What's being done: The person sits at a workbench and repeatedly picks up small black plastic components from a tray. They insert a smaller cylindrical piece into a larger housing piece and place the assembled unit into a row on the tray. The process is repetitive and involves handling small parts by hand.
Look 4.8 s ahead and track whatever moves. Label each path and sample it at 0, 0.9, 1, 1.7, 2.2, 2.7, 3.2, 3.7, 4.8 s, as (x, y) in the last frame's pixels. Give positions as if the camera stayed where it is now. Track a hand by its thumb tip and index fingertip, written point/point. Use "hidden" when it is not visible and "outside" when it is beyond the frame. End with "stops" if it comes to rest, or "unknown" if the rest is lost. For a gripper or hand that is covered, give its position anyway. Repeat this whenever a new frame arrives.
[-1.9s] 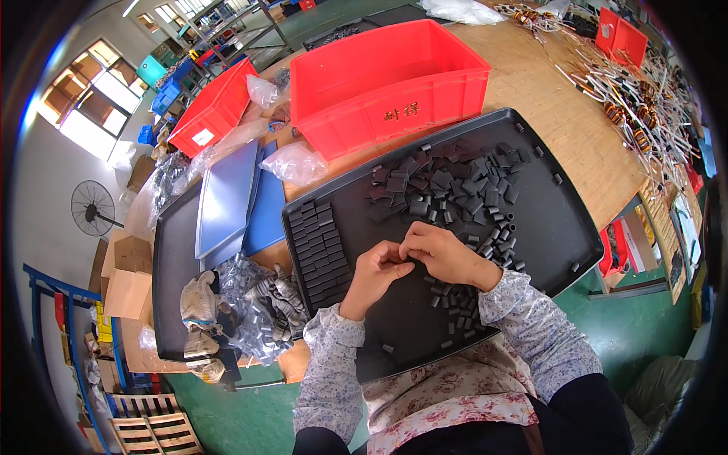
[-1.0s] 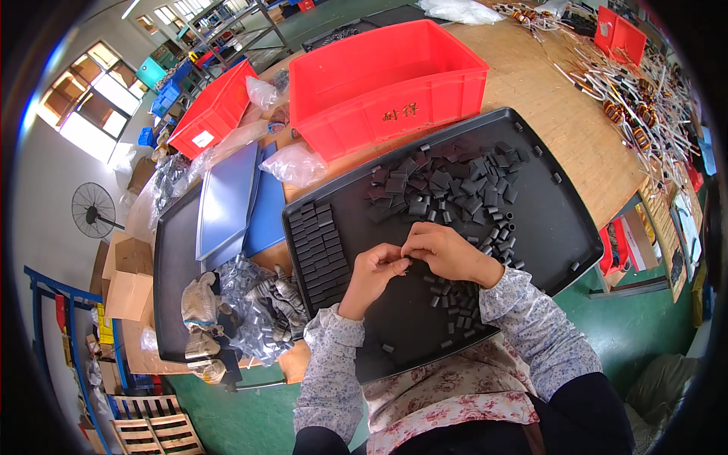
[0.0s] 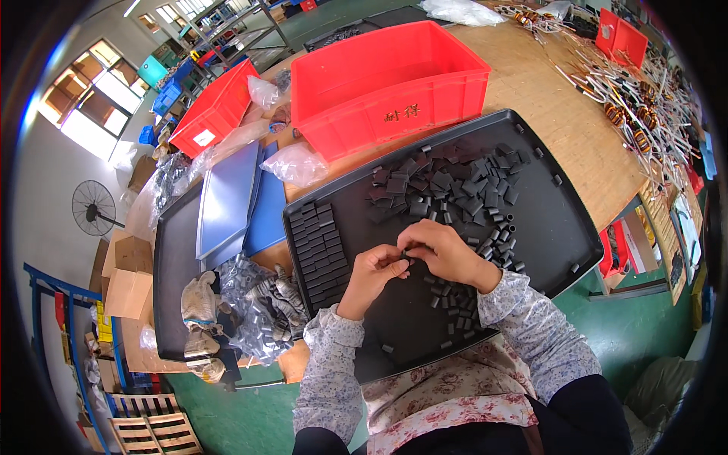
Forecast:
black flat sleeve housing: (404, 258) (330, 205) (329, 204) (324, 203) stops
black flat sleeve housing: hidden hidden hidden hidden (421, 229) (405, 250) (397, 252) (388, 248) (399, 261)
small dark gray cylinder: (387, 348) (387, 348) (387, 348) (387, 348) (387, 348) (387, 348) (387, 348) hidden (398, 254)
left hand: (405, 262)/(407, 255) (329, 207)/(335, 189) (319, 202)/(330, 187) (333, 225)/(336, 199) (403, 261)/(398, 236) (403, 261)/(398, 254) (396, 258)/(394, 253) (392, 253)/(387, 255) (403, 269)/(404, 259)
right hand: (411, 250)/(404, 241) (416, 253)/(404, 231) (416, 254)/(404, 232) (421, 242)/(412, 222) (424, 237)/(418, 223) (412, 250)/(406, 238) (415, 258)/(408, 247) (397, 350)/(383, 344) (404, 254)/(406, 247)

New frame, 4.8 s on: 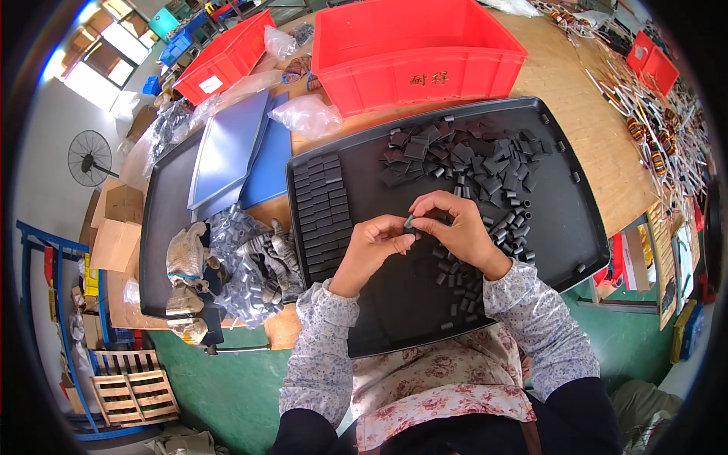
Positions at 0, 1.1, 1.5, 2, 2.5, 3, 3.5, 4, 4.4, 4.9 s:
black flat sleeve housing: hidden hidden hidden (403, 253) (415, 260) (417, 264) (419, 273) (408, 280) hidden hidden
small dark gray cylinder: (446, 325) (446, 325) (446, 325) (446, 325) (439, 310) (431, 294) (423, 277) hidden hidden hidden
black flat sleeve housing: hidden hidden hidden hidden hidden hidden hidden (473, 209) (427, 221) (415, 229)
left hand: (411, 239)/(413, 229) (406, 332)/(408, 323) (398, 312)/(401, 301) (398, 262)/(395, 257) (416, 269)/(415, 256) (420, 272)/(423, 258) (420, 281)/(421, 268) (412, 290)/(414, 275) (406, 329)/(403, 318) (403, 328)/(401, 318)
right hand: (415, 223)/(418, 216) (415, 269)/(412, 255) (421, 276)/(410, 264) (411, 254)/(412, 244) (463, 330)/(446, 322) (469, 313)/(453, 308) (429, 269)/(430, 266) (462, 219)/(464, 200) (427, 234)/(420, 216) (416, 245)/(412, 228)

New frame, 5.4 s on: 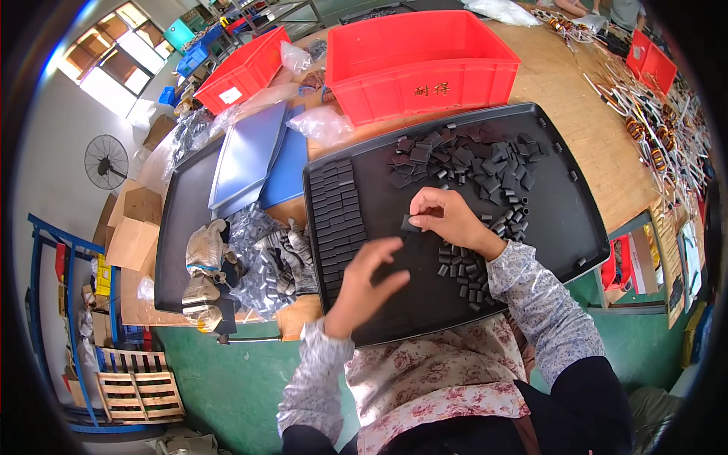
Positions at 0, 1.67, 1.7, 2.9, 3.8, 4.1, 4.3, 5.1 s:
black flat sleeve housing: (411, 223) (402, 247) (403, 246) (407, 242) (389, 234) (386, 234) (399, 243) (401, 241)
small dark gray cylinder: hidden hidden hidden hidden (402, 261) (407, 259) (405, 236) (402, 237)
left hand: (405, 278)/(403, 254) (404, 254)/(407, 242) (404, 256)/(406, 243) (411, 246)/(403, 246) (391, 241)/(389, 224) (393, 244)/(389, 229) (401, 252)/(398, 241) (402, 249)/(404, 240)
right hand: (412, 223)/(416, 217) (409, 244)/(398, 234) (409, 242)/(400, 229) (446, 191)/(441, 180) (410, 266)/(402, 252) (415, 265)/(406, 254) (412, 236)/(406, 227) (409, 241)/(400, 226)

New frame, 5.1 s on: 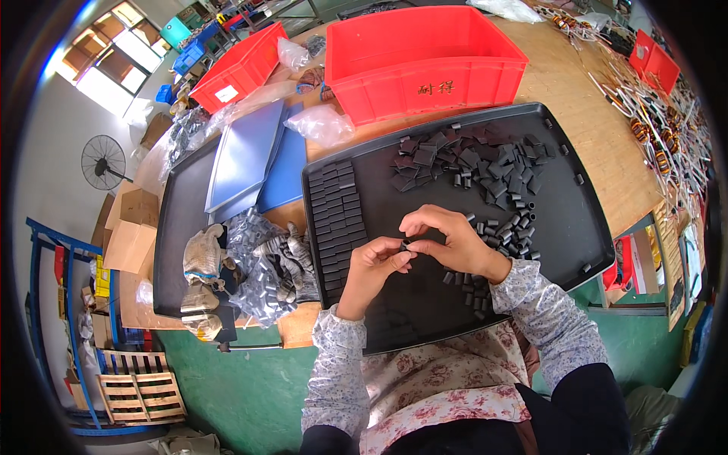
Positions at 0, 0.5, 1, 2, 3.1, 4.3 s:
black flat sleeve housing: hidden hidden hidden (379, 263) (399, 262) (402, 273)
left hand: (406, 255)/(408, 245) (399, 279)/(402, 262) (411, 318)/(413, 303) (392, 265)/(381, 273) (405, 272)/(403, 253) (399, 273)/(398, 259)
right hand: (414, 247)/(405, 232) (418, 263)/(406, 248) (425, 282)/(414, 273) (439, 290)/(430, 275) (420, 266)/(413, 259) (411, 277)/(400, 265)

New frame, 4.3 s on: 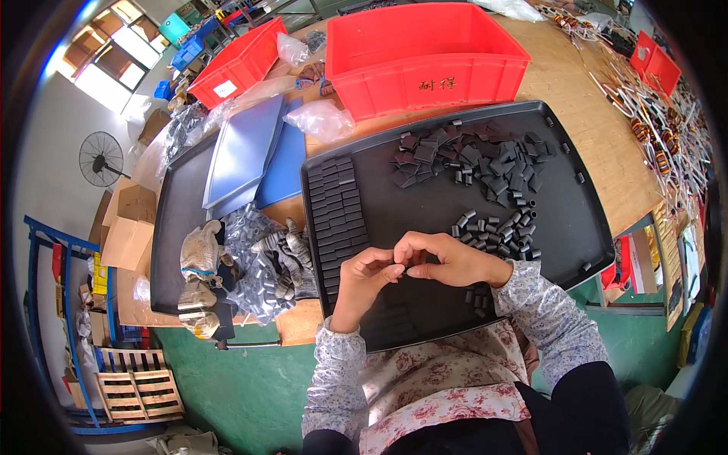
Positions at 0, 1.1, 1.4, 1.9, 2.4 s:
black flat sleeve housing: (402, 270) (401, 265) (399, 264) (391, 285) (391, 276)
left hand: (399, 270)/(398, 256) (407, 270)/(403, 262) (408, 269)/(406, 260) (412, 279)/(401, 280) (411, 270)/(409, 264)
right hand: (411, 274)/(400, 262) (410, 262)/(406, 253) (408, 264)/(401, 256) (435, 256)/(429, 238) (434, 258)/(431, 247)

